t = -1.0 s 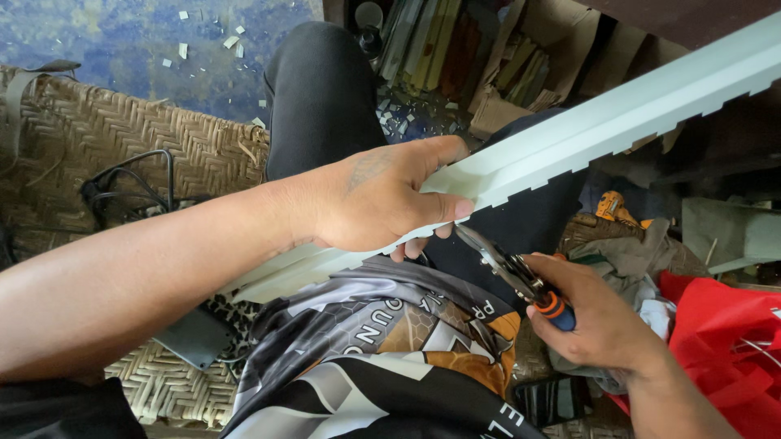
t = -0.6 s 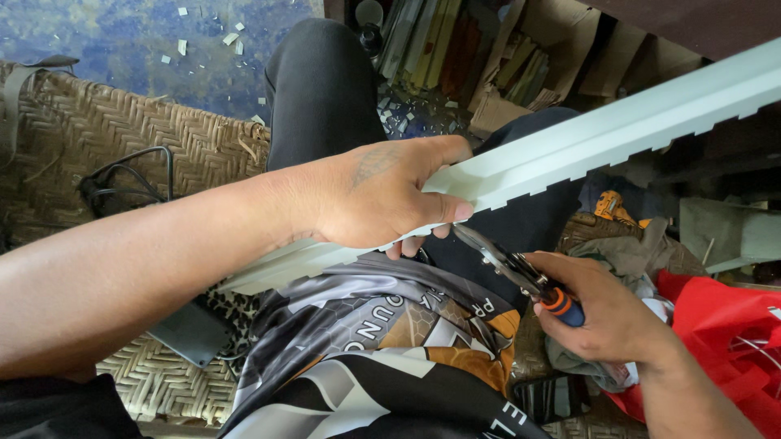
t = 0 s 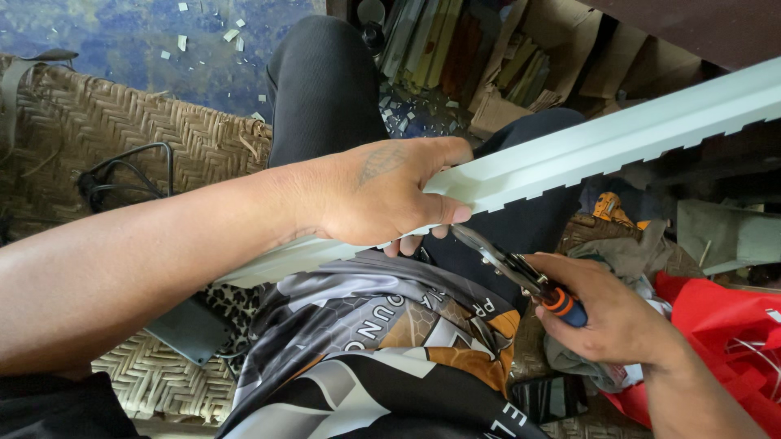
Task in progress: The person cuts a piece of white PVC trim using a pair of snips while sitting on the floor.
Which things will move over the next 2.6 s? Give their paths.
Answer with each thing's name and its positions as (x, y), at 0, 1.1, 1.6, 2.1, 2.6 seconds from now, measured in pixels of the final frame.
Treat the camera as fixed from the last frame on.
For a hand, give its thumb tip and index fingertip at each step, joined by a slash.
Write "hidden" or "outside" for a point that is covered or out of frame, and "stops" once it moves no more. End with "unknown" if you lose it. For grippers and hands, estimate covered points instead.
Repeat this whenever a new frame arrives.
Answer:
white notched PVC trim: (525, 173) (515, 108) (514, 116) (504, 120) (498, 144)
snips with orange and blue handles: (521, 274) (513, 253) (488, 247) (483, 243) (500, 261)
left hand: (473, 211)/(462, 203) (496, 160)/(520, 133) (510, 150)/(499, 143) (504, 151)/(494, 147) (497, 165)/(486, 163)
right hand: (539, 313)/(522, 257) (489, 301)/(489, 259) (471, 295)/(464, 252) (468, 284)/(466, 258) (497, 304)/(491, 266)

